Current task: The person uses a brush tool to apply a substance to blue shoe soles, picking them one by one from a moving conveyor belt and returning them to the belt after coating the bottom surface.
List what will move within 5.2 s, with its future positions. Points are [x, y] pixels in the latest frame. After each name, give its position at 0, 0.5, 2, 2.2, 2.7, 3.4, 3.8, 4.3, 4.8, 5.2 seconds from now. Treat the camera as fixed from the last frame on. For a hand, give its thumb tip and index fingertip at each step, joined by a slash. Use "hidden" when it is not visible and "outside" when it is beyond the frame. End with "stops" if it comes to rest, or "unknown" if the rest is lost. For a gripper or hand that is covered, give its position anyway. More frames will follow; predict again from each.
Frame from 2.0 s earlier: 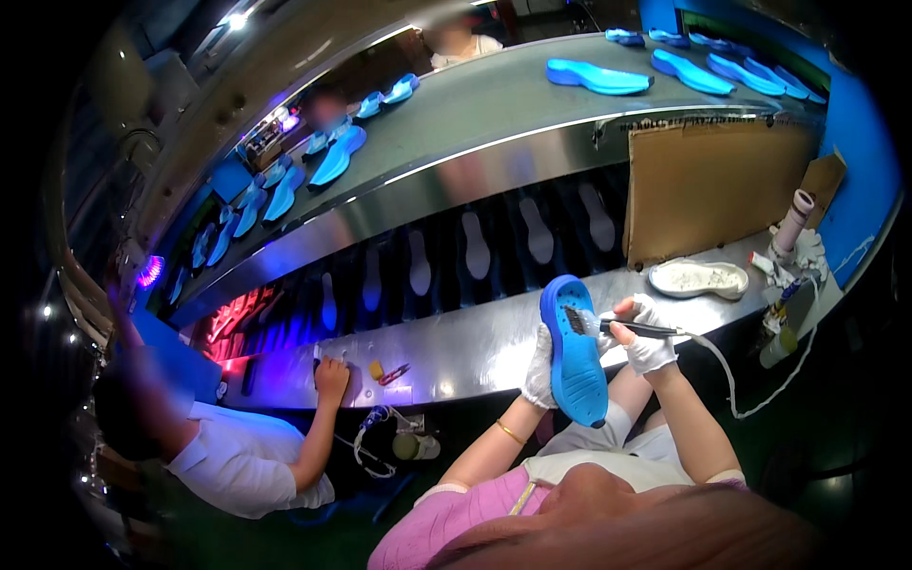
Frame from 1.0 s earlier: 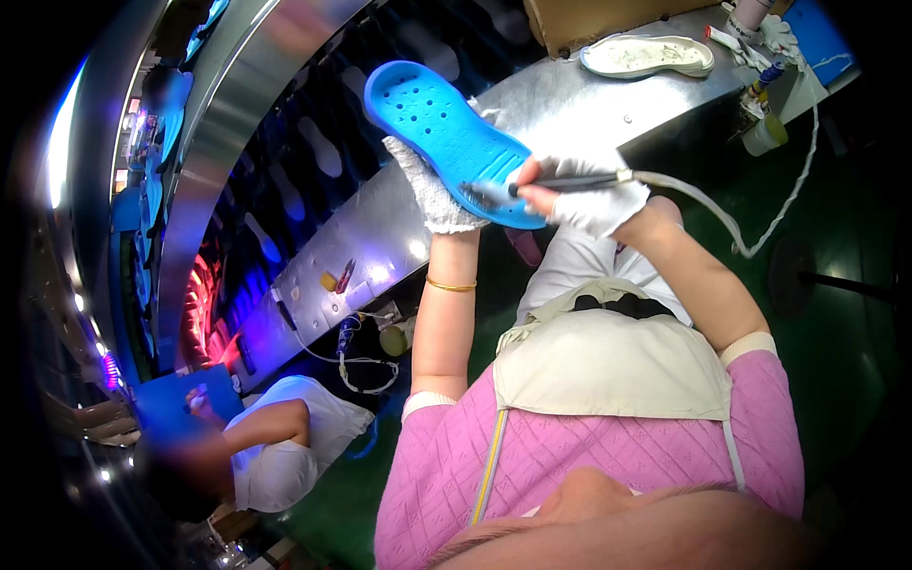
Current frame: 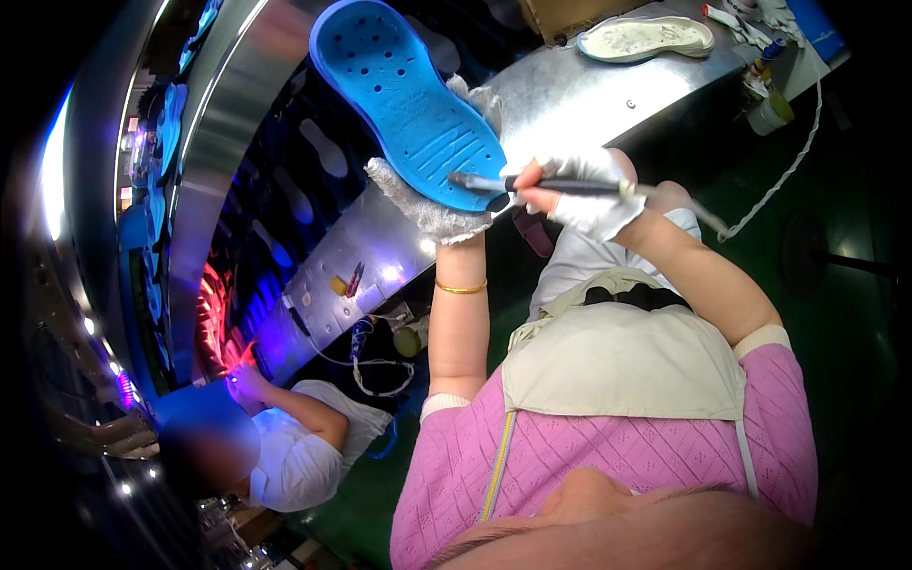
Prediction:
black-handled brush with tube: [542, 184] [556, 205] [537, 164] [510, 219] [548, 82] [562, 166] [617, 132] [607, 109] [587, 125] [575, 122]
blue shoe sole: [409, 108] [424, 104] [466, 134] [462, 129] [486, 171] [468, 165] [405, 89] outside stops
left hand: [368, 167]/[416, 93] [365, 137]/[435, 79] [412, 151]/[460, 128] [413, 154]/[454, 125] [426, 174]/[497, 150] [430, 190]/[476, 165] [322, 130]/[411, 56] outside [226, 54]/[225, 59] [217, 99]/[211, 94]
right hand: [526, 201]/[524, 188] [537, 228]/[529, 218] [506, 181]/[508, 173] [487, 230]/[486, 212] [517, 118]/[517, 103] [557, 178]/[548, 168] [578, 142]/[582, 124] [587, 115]/[593, 102] [570, 135]/[575, 121] [561, 130]/[565, 115]

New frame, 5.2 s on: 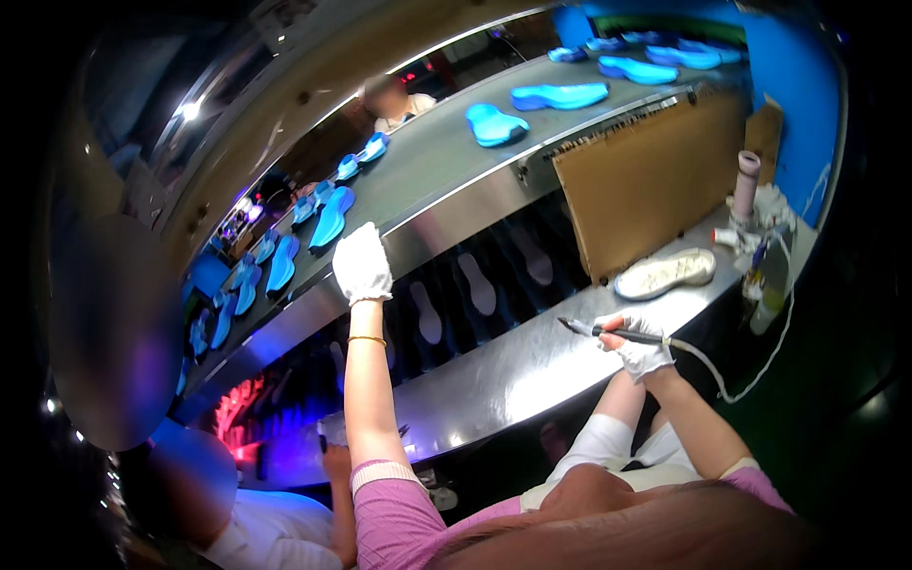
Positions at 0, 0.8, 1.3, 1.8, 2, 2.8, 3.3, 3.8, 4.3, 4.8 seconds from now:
black-handled brush with tube: [613, 333] [615, 330] [611, 330] [607, 328] [605, 329] [607, 331] [595, 335] [600, 335] [655, 276] [678, 250]
left hand: [375, 236]/[370, 229] [383, 237]/[373, 230] [381, 238]/[370, 230] [378, 240]/[366, 232] [380, 241]/[367, 233] [378, 243]/[368, 235] [383, 246]/[369, 236] [378, 244]/[366, 236] [344, 285]/[338, 270] [294, 314]/[292, 307]
right hand: [603, 338]/[607, 328] [610, 334]/[613, 323] [605, 337]/[606, 327] [601, 334]/[603, 323] [599, 334]/[601, 323] [602, 335]/[605, 324] [591, 338]/[595, 328] [593, 340]/[596, 329] [651, 281]/[653, 273] [676, 249]/[678, 242]

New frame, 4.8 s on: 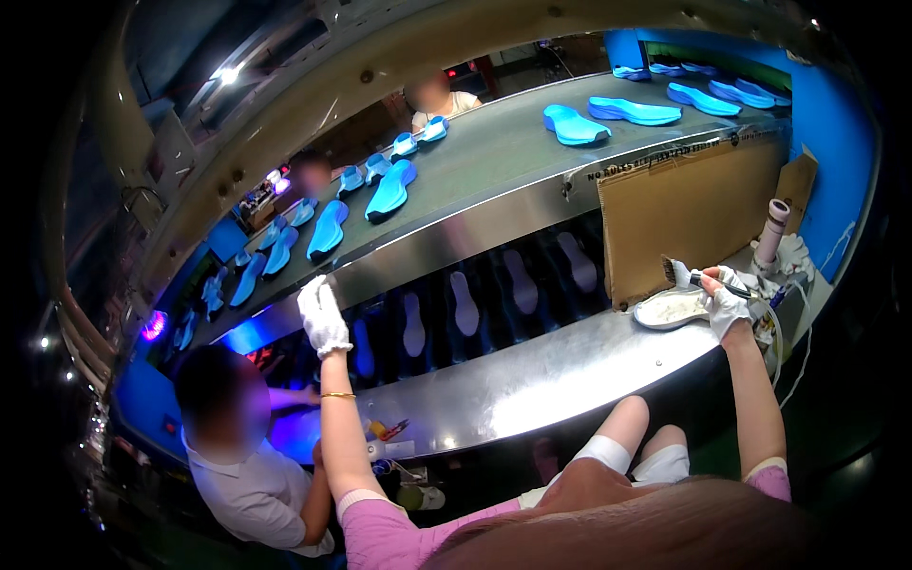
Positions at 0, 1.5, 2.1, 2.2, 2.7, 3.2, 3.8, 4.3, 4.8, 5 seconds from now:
black-handled brush with tube: [707, 281] [772, 183] [695, 276] [698, 276] [728, 223] [649, 288] [630, 330] [585, 396] [540, 405] [540, 404]
blue shoe sole: [390, 191] [390, 191] [390, 191] [390, 191] [390, 191] [396, 184] [377, 253] [524, 448] [540, 435] [524, 438]
left hand: [325, 288]/[323, 280] [343, 290]/[323, 265] [351, 273]/[334, 263] [347, 272]/[333, 262] [346, 270]/[334, 262] [384, 220]/[364, 200] [258, 261]/[288, 264] [466, 395]/[527, 389] [483, 392]/[522, 373] [461, 399]/[504, 382]
right hand: [705, 279]/[707, 273] [778, 176]/[776, 176] [704, 270]/[705, 267] [705, 270]/[708, 267] [738, 223]/[734, 218] [654, 286]/[657, 280] [625, 331]/[630, 322] [571, 400]/[578, 391] [527, 408]/[533, 398] [524, 414]/[529, 403]

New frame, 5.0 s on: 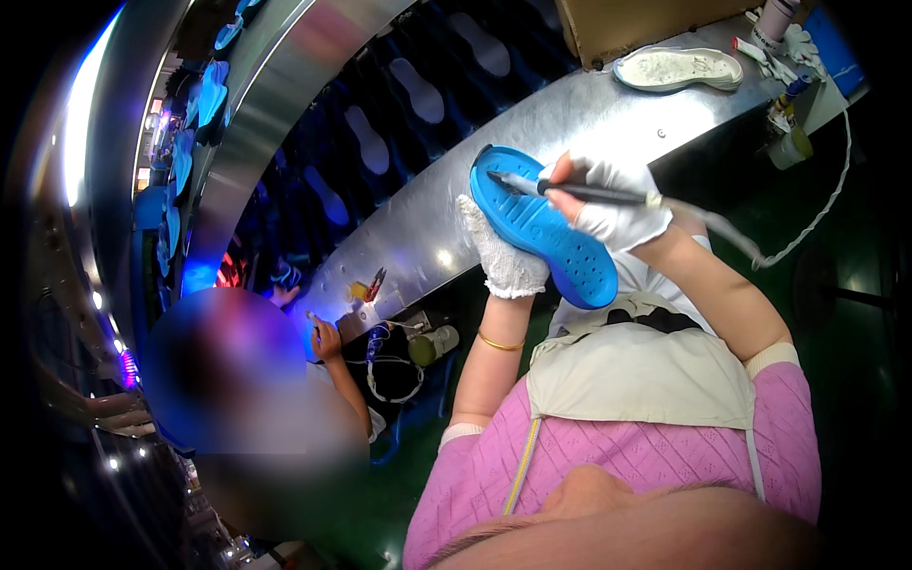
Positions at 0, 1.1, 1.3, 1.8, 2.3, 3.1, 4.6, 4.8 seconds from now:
black-handled brush with tube: [570, 190] [572, 210] [570, 213] [559, 212] [567, 215] [576, 177] [566, 223] [571, 193]
blue shoe sole: [543, 228] [485, 186] [458, 177] [420, 168] [492, 149] [491, 165] [501, 193] [499, 185]
left hand: [454, 208]/[503, 167] [435, 207]/[503, 158] [415, 203]/[475, 138] [379, 231]/[432, 126] [433, 160]/[499, 125] [476, 126]/[504, 140] [453, 178]/[507, 146] [443, 167]/[501, 136]
right hand: [551, 207]/[554, 191] [559, 222]/[558, 211] [552, 226]/[552, 218] [549, 227]/[549, 216] [562, 232]/[557, 223] [567, 204]/[563, 193] [554, 230]/[552, 216] [555, 216]/[555, 204]

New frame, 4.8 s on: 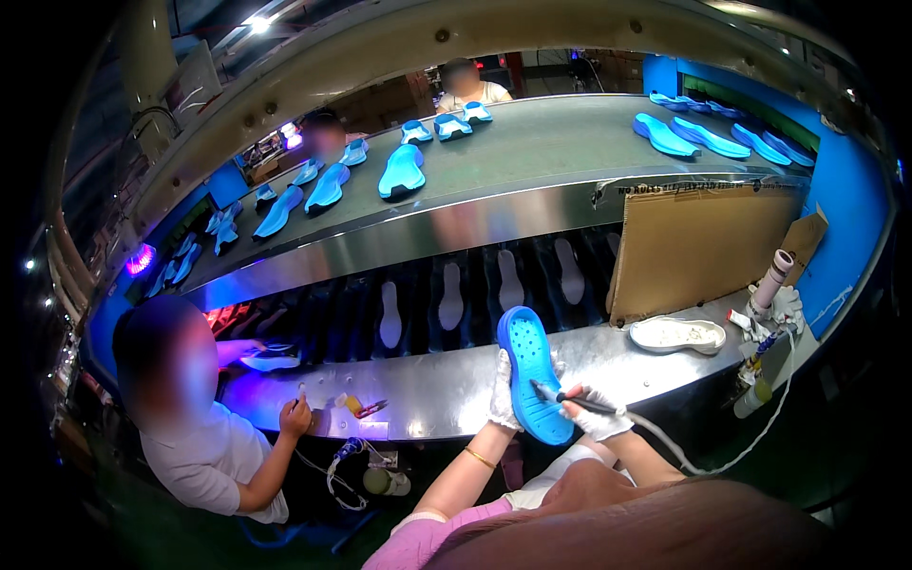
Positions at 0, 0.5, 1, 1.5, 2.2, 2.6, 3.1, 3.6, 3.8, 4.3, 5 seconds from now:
black-handled brush with tube: [576, 400] [581, 405] [579, 405] [578, 400] [576, 404] [597, 394] [587, 392] [642, 369] [632, 383] [646, 401] [713, 328]
blue shoe sole: [534, 375] [544, 361] [517, 334] [514, 327] [559, 369] [548, 378] [527, 346] [545, 383] [544, 389] [549, 366] [707, 158]
left hand: [499, 348]/[544, 346] [501, 362]/[553, 352] [489, 352]/[533, 333] [490, 333]/[545, 322] [545, 335]/[562, 357] [544, 343]/[555, 365] [504, 348]/[544, 348] [525, 381]/[570, 383] [529, 390]/[569, 390] [541, 373]/[565, 368] [644, 28]/[635, 30]
right hand: [558, 413]/[561, 405] [566, 411]/[568, 401] [569, 406]/[568, 399] [568, 414]/[571, 405] [562, 420]/[559, 414] [585, 411]/[580, 404] [563, 399]/[567, 394] [618, 367]/[620, 361] [614, 382]/[620, 379] [639, 401]/[640, 401] [591, 419]/[594, 405]

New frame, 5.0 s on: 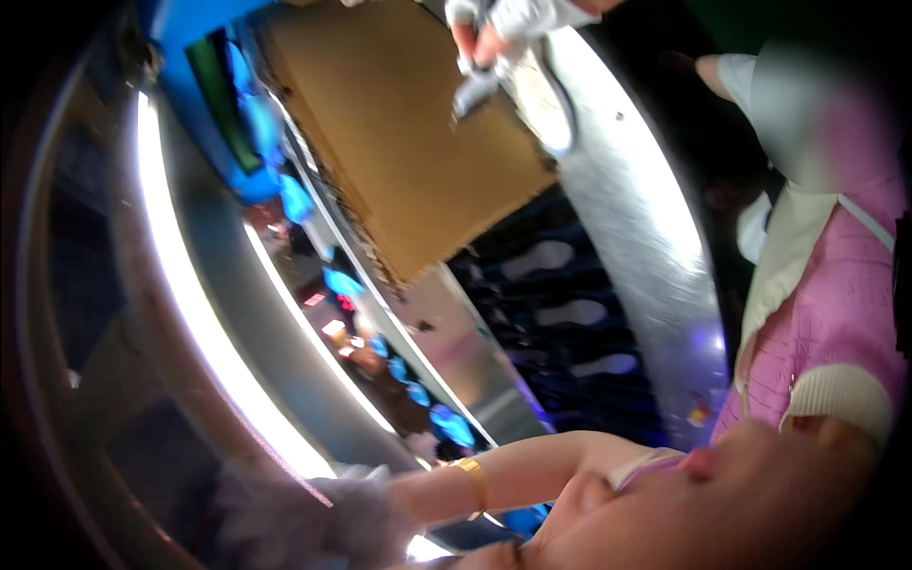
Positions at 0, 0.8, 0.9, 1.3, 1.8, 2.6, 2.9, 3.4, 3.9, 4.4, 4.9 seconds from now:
black-handled brush with tube: [492, 68] [569, 119] [584, 130] [663, 204] [685, 172] [652, 199] [617, 138] [634, 170] [619, 201] [580, 158] [550, 152]
blue shoe sole: [452, 425] [452, 425] [452, 425] [452, 425] [452, 425] [452, 425] [452, 425] [452, 425] [452, 425] [452, 425] [427, 407]
right hand: [674, 229]/[655, 216] [592, 505]/[531, 461] [662, 462]/[612, 441] [751, 277]/[734, 286] [705, 148]/[694, 131] [654, 192]/[641, 187] [616, 192]/[600, 187] [623, 172]/[603, 167] [628, 210]/[608, 206] [586, 172]/[573, 167] [559, 163]/[545, 160]

